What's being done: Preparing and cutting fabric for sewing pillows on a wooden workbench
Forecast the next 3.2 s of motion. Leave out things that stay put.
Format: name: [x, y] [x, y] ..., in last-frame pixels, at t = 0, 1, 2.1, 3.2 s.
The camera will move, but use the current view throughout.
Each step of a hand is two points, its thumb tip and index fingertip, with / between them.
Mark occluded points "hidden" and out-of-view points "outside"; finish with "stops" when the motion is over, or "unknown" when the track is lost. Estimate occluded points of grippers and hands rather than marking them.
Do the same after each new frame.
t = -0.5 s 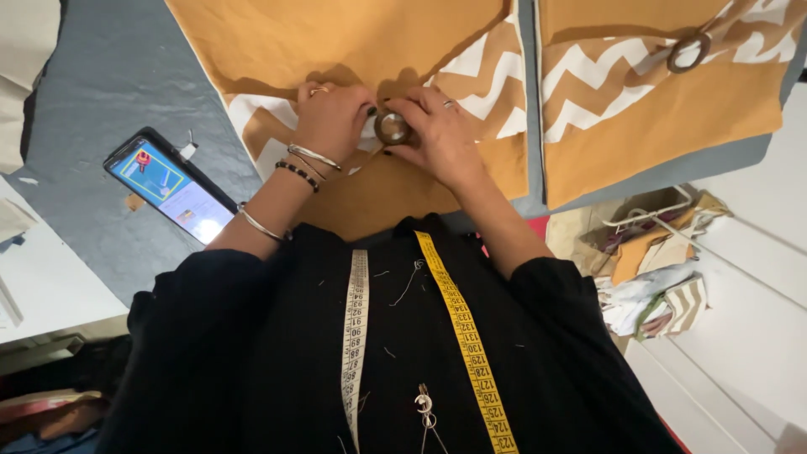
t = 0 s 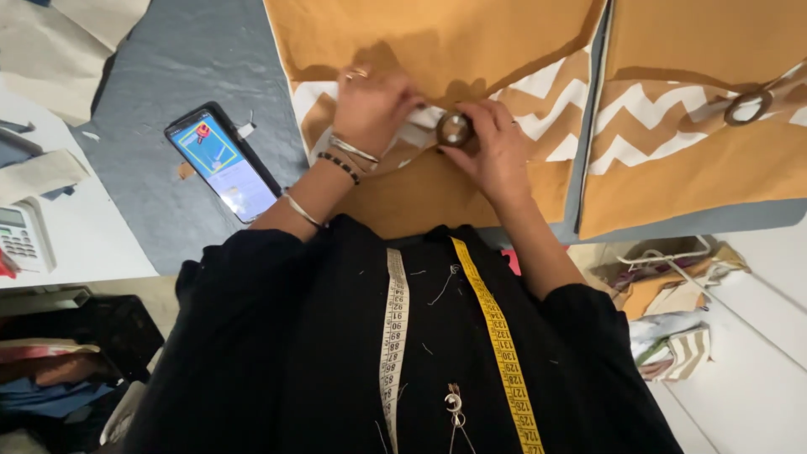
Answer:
left hand: [420, 97]/[408, 99] [377, 156]/[368, 101] [572, 56]/[561, 69] [347, 219]/[317, 193]
right hand: [443, 148]/[460, 107] [491, 127]/[538, 72] [563, 159]/[561, 166] [569, 216]/[575, 210]

